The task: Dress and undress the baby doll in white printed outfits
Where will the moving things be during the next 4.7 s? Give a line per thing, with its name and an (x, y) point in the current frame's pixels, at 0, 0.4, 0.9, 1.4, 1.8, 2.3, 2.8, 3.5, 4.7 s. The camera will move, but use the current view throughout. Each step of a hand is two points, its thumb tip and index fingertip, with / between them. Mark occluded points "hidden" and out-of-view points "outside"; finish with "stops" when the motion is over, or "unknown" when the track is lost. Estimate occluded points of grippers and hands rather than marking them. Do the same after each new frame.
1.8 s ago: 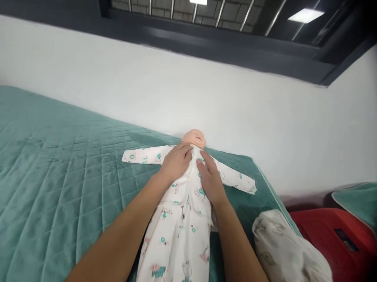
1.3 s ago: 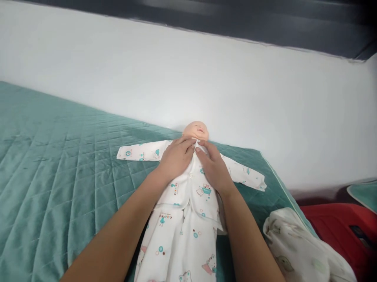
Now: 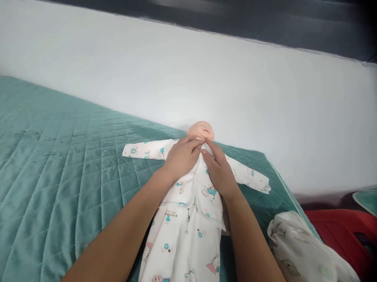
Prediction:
left hand: (200, 145)/(207, 142) (200, 146)/(207, 148) (201, 145)/(206, 142) (199, 145)/(203, 141) (198, 146)/(204, 140) (201, 151)/(203, 156) (201, 155)/(203, 157) (212, 155)/(207, 165) (198, 180)/(201, 178)
right hand: (205, 150)/(203, 138) (205, 150)/(202, 140) (205, 150)/(200, 140) (206, 151)/(201, 145) (207, 151)/(206, 145) (208, 155)/(210, 151) (204, 156)/(208, 151) (211, 156)/(213, 150) (201, 178)/(211, 158)

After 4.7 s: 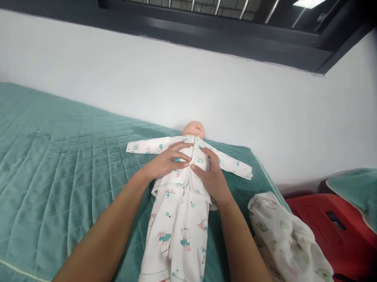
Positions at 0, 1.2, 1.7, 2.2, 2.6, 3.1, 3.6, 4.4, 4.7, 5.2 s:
white printed baby shirt: (190, 164) (191, 165) (190, 165) (183, 162) (182, 161) (186, 161) stops
left hand: (190, 164)/(194, 164) (192, 164)/(193, 165) (192, 164)/(191, 163) (169, 143)/(167, 143) (158, 144)/(156, 139) (169, 145)/(169, 140) (162, 143)/(167, 139) (164, 144)/(170, 138) (160, 144)/(167, 137) (157, 141)/(160, 138)

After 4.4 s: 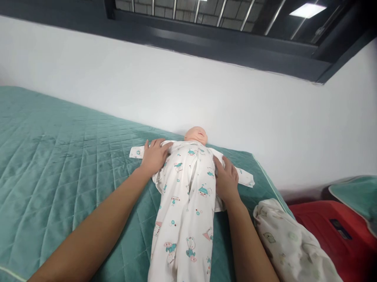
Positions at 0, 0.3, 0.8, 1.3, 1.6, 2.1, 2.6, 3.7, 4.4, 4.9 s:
white printed baby shirt: (188, 165) (188, 166) (188, 165) (189, 164) (188, 165) (188, 165) (167, 172) (168, 174) (167, 177) (167, 182)
baby doll: (190, 176) (190, 176) (190, 176) (190, 176) (190, 176) (190, 176) (192, 173) (203, 177) (198, 176) (200, 176)
left hand: (167, 150)/(173, 143) (163, 150)/(170, 142) (161, 146)/(163, 143) (160, 146)/(163, 143) (160, 147)/(164, 143) (160, 147)/(164, 143) (161, 146)/(162, 142) (154, 152)/(160, 150) (156, 152)/(163, 144) (167, 156)/(172, 145)
right hand: (214, 172)/(214, 156) (214, 170)/(219, 158) (224, 170)/(225, 161) (220, 168)/(223, 158) (222, 167)/(225, 160) (219, 164)/(215, 152) (166, 151)/(166, 146) (180, 149)/(179, 145) (178, 145)/(178, 139) (224, 165)/(222, 157)

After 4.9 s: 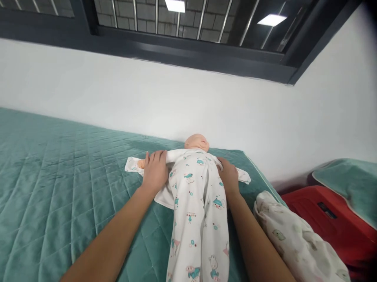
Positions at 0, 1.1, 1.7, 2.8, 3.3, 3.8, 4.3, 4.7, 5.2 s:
white printed baby shirt: (166, 190) (230, 196) (226, 193) (222, 188) (225, 185) (224, 185) (221, 183) (219, 190) (219, 190)
white printed baby pants: (199, 218) (199, 218) (199, 218) (199, 218) (199, 218) (199, 218) (199, 218) (199, 218) (189, 200)
baby doll: (197, 179) (191, 174) (185, 171) (182, 170) (181, 171) (180, 172) (186, 171) stops
left hand: (164, 164)/(168, 152) (223, 171)/(221, 165) (222, 175)/(220, 171) (212, 163)/(214, 160) unknown
right hand: (219, 166)/(216, 159) (226, 170)/(223, 166) (228, 165)/(226, 168) (232, 164)/(231, 164) (237, 162)/(235, 164) (238, 162)/(235, 161) (236, 160)/(234, 157) (207, 161)/(206, 165) (205, 161)/(204, 158)

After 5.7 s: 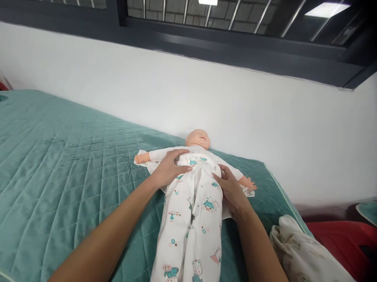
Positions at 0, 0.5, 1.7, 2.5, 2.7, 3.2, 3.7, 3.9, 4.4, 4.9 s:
white printed baby pants: (190, 219) (189, 225) (181, 246) (184, 249) (189, 231) (188, 236) (188, 240) (187, 246) (186, 252) (189, 254)
left hand: (191, 167)/(189, 151) (185, 167)/(185, 168) (157, 201)/(161, 189) (166, 190)/(170, 182) (170, 182)/(175, 174) (162, 218)/(169, 210) (163, 227)/(166, 202) (162, 230)/(170, 210) (165, 256)/(165, 262) outside/(169, 249)
right hand: (212, 172)/(213, 166) (212, 175)/(212, 176) (217, 203)/(218, 206) (217, 223)/(218, 219) (211, 219)/(217, 205) (213, 215)/(216, 212) (214, 247)/(220, 252) (208, 278)/outside (211, 261)/(218, 267) (213, 268)/(215, 251)

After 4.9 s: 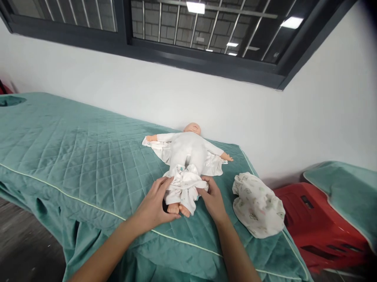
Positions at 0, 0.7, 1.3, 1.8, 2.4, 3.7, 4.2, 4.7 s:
white printed baby pants: (184, 188) (185, 187) (182, 212) (193, 245) hidden (136, 151) (137, 175) (137, 175)
left hand: (177, 215)/(173, 178) (178, 200)/(181, 177) (171, 212)/(179, 197) unknown
right hand: (198, 187)/(199, 182) (187, 201)/(192, 193) (191, 218)/(195, 209) (229, 213)/(238, 215) unknown

